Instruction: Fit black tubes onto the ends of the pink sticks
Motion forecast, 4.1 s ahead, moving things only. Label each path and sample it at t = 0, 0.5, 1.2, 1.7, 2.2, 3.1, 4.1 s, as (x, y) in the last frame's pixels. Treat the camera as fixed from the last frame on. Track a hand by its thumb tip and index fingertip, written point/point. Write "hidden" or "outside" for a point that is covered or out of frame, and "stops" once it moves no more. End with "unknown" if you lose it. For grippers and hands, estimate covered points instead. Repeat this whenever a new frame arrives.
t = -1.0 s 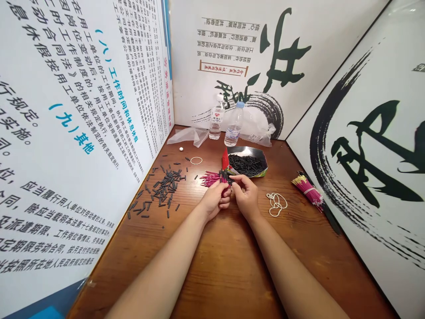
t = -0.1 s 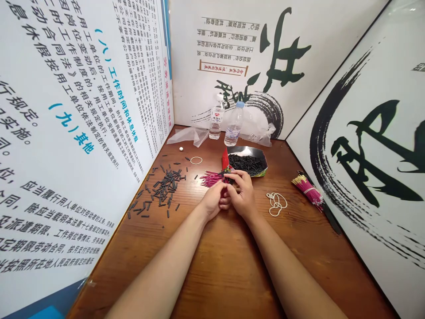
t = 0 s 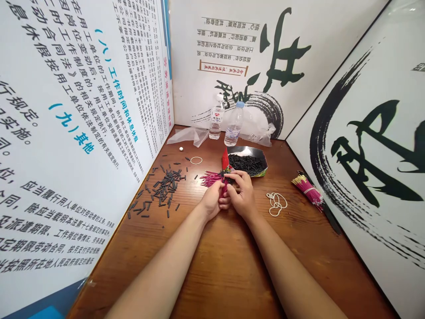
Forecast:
left hand: (226, 184)/(225, 191) (230, 183)/(227, 186) (232, 183)/(228, 189) (232, 181)/(229, 186) (232, 181)/(229, 185) (219, 180)/(219, 183) (220, 184)/(223, 175)
right hand: (229, 185)/(224, 177) (231, 185)/(227, 178) (232, 183)/(230, 172) (232, 183)/(229, 174) (231, 183)/(229, 175) (246, 176)/(242, 174) (245, 177)/(243, 175)

